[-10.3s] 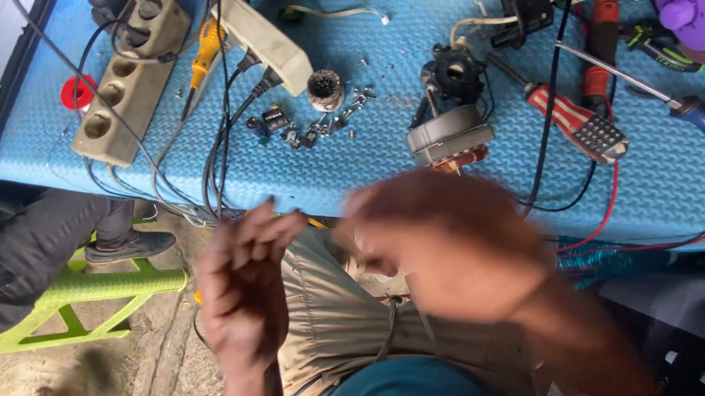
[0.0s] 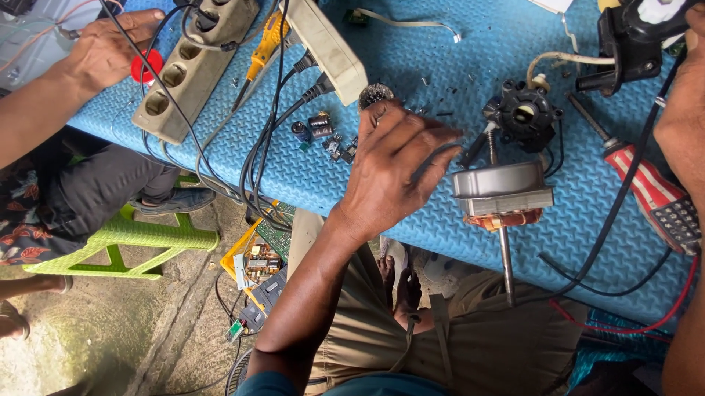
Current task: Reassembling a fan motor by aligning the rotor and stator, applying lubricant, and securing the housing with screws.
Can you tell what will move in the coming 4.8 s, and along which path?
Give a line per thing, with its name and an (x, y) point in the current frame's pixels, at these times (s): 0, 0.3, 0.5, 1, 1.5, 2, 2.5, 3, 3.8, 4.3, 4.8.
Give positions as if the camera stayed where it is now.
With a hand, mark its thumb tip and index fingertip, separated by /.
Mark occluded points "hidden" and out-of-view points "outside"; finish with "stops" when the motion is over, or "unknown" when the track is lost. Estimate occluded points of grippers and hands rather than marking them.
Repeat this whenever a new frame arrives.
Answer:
left hand: (456, 153)/(454, 141) (320, 302)/(326, 301) (270, 275)/(278, 266) (143, 20)/(171, 15) (390, 260)/(404, 244) (325, 295)/(326, 296) (248, 331)/(250, 311) (485, 99)/(492, 90) (581, 27)/(565, 20) (551, 8)/outside outside

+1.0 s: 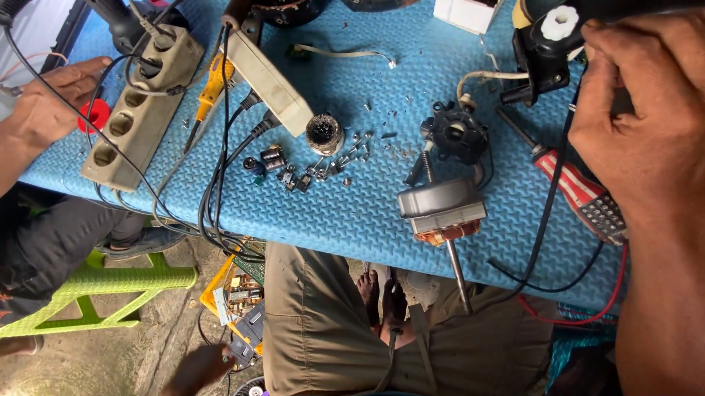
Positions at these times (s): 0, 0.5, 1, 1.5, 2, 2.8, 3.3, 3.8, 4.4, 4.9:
left hand: (78, 70)/(110, 61) (346, 281)/(358, 263) (291, 323)/(293, 324) (223, 370)/(223, 349) (382, 129)/(386, 121) (472, 51)/(459, 45) (449, 34)/(447, 21) (450, 22)/(461, 1) (453, 15)/outside (448, 13)/outside
right hand: (596, 34)/(589, 30) (588, 38)/(578, 29) (598, 34)/(582, 36) (574, 64)/(575, 34) (572, 51)/(574, 25) (616, 12)/(591, 24) outside/(600, 8) outside outside (620, 3)/outside

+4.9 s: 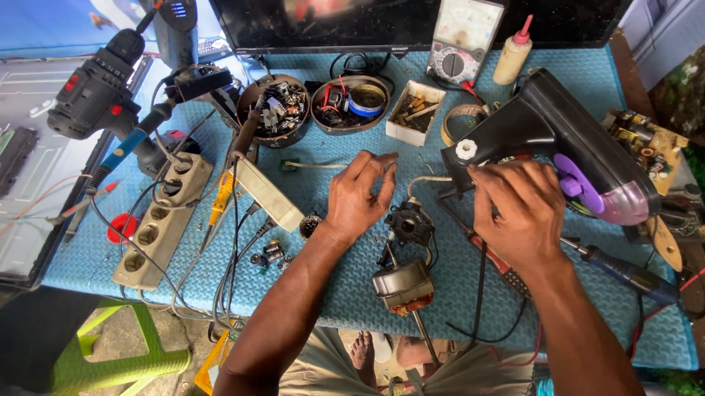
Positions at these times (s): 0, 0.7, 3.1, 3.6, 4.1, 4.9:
right hand: (486, 171)/(470, 169) (486, 171)/(469, 171) (490, 170)/(477, 166) (493, 172)/(479, 168) (507, 158)/(500, 156) (502, 168)/(479, 161)

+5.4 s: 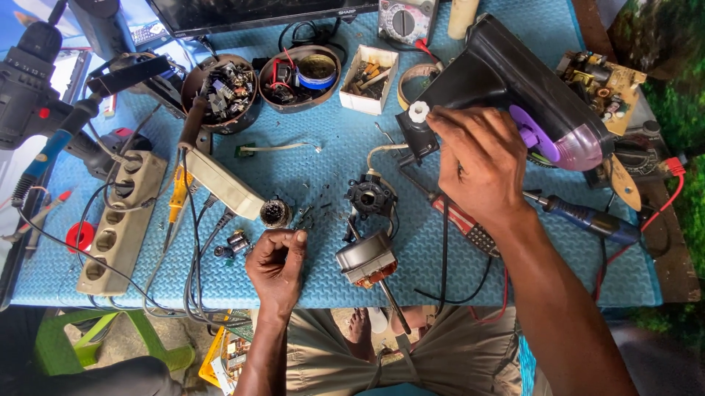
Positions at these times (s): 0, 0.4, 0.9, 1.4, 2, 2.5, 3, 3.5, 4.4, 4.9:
left hand: (301, 234)/(300, 240) (301, 236)/(299, 240) (308, 245)/(314, 232) (272, 293)/(280, 254) (163, 388)/(213, 316) (168, 373)/(217, 304) (180, 370)/(230, 305) (196, 357)/(245, 300) (244, 368)/(266, 336) (349, 328)/(326, 294)
right hand: (446, 124)/(426, 118) (442, 126)/(421, 123) (440, 125)/(421, 124) (436, 135)/(426, 126) (429, 228)/(414, 177) (446, 116)/(441, 94) (459, 127)/(458, 101) (461, 122)/(457, 106) (642, 109)/(624, 84) outside

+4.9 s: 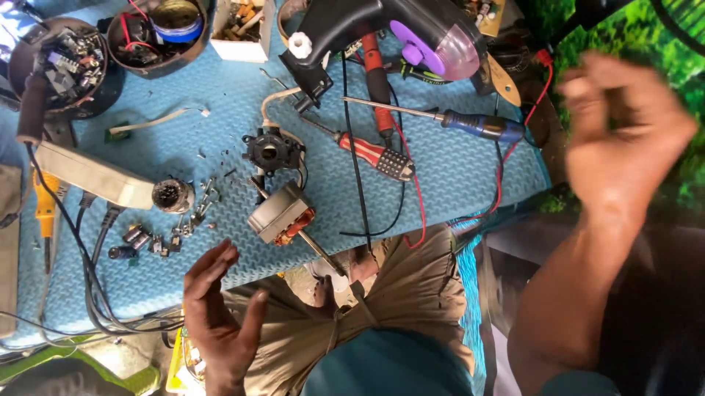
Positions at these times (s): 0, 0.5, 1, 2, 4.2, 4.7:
green and black pliers: (420, 73) hidden hidden outside hidden hidden
left hand: (263, 290)/(225, 262) (311, 233)/(266, 210) (295, 232)/(255, 212) (290, 247)/(248, 220) (233, 224)/(233, 191) (221, 225)/(225, 189)
right hand: (568, 80)/(575, 67) (405, 86)/(396, 80) (413, 77)/(398, 78) outside unknown

